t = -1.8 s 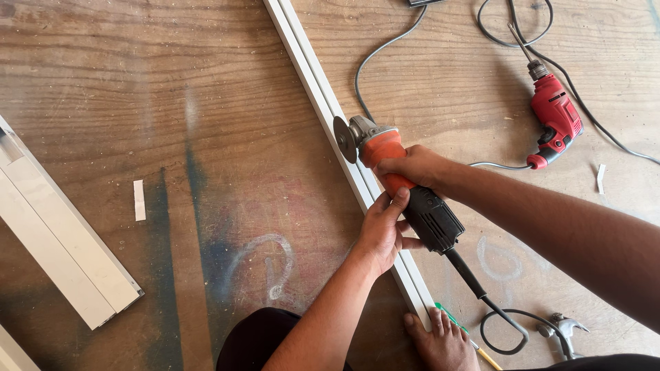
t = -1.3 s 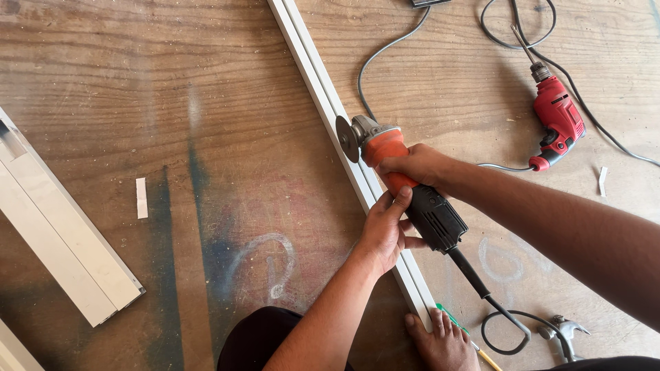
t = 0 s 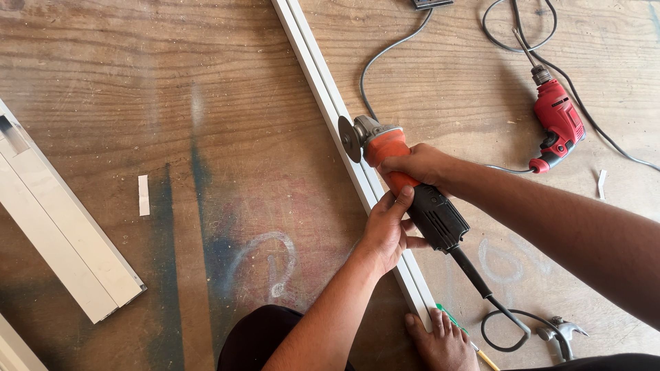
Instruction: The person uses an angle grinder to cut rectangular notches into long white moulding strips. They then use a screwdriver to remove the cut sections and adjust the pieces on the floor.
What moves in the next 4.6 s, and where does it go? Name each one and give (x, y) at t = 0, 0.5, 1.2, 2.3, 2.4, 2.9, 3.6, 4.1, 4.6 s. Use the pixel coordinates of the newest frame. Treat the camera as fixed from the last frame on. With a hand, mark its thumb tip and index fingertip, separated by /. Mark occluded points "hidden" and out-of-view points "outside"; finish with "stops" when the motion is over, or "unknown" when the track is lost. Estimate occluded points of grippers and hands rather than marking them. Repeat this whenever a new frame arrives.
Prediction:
left hand: (407, 187)/(416, 192) (407, 187)/(414, 191) (408, 187)/(415, 191) (418, 188)/(424, 181) stops

